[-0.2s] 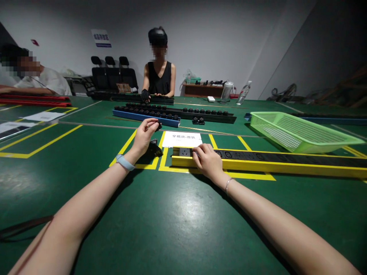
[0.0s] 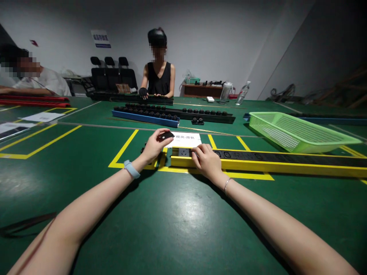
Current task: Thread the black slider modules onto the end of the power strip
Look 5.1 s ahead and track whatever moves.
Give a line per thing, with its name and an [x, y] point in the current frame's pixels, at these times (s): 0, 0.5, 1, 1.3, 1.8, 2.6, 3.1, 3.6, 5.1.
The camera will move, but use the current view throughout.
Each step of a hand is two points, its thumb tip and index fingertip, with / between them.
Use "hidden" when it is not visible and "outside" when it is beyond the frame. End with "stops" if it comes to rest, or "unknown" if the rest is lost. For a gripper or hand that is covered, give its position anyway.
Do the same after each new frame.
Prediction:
black slider module: [166, 136] [169, 151] [167, 150] [166, 152] [161, 146] [167, 152] stops
left hand: [172, 138]/[170, 130] [174, 154]/[175, 147] [173, 151]/[172, 147] [173, 155]/[174, 148] [169, 149]/[169, 141] [174, 155]/[175, 148] stops

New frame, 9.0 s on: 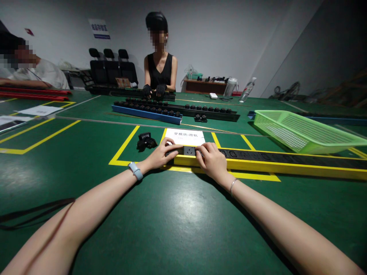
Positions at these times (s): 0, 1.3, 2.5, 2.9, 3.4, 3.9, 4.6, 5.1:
black slider module: [172, 151] [174, 150] [174, 150] [174, 150] [178, 151] [179, 151] [182, 151] [182, 151]
left hand: [177, 153]/[182, 147] [179, 157]/[181, 144] [181, 158]/[176, 141] [180, 158]/[175, 143] [180, 158]/[180, 150] [179, 158]/[181, 151] [179, 159]/[183, 155] [179, 159]/[183, 155]

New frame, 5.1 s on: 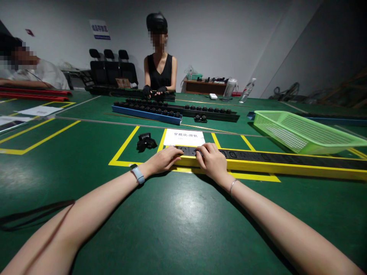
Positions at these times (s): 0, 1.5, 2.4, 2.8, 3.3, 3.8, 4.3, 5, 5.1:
black slider module: [182, 151] [187, 151] [189, 151] stops
left hand: [179, 159]/[183, 155] [180, 158]/[181, 156] [181, 158]/[183, 156] [180, 158]/[184, 155] [170, 145]/[171, 139] [169, 147]/[165, 137] [167, 147]/[164, 138] [162, 147]/[166, 139] [163, 146]/[166, 139]

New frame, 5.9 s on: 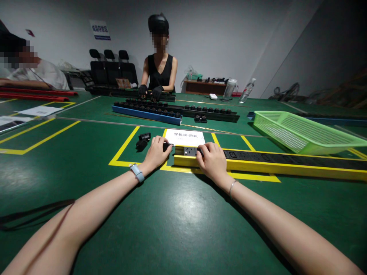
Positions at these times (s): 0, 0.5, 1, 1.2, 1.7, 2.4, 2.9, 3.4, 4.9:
black slider module: [167, 147] [169, 147] [169, 148] [169, 148] [169, 148] [170, 148] [171, 149] [169, 147] [173, 152]
left hand: [170, 146]/[168, 144] [169, 150]/[169, 146] [172, 148]/[169, 145] [172, 148]/[172, 144] [173, 148]/[173, 146] [175, 151]/[172, 142] [175, 152]/[175, 143] [173, 149]/[174, 143] [179, 156]/[179, 150]

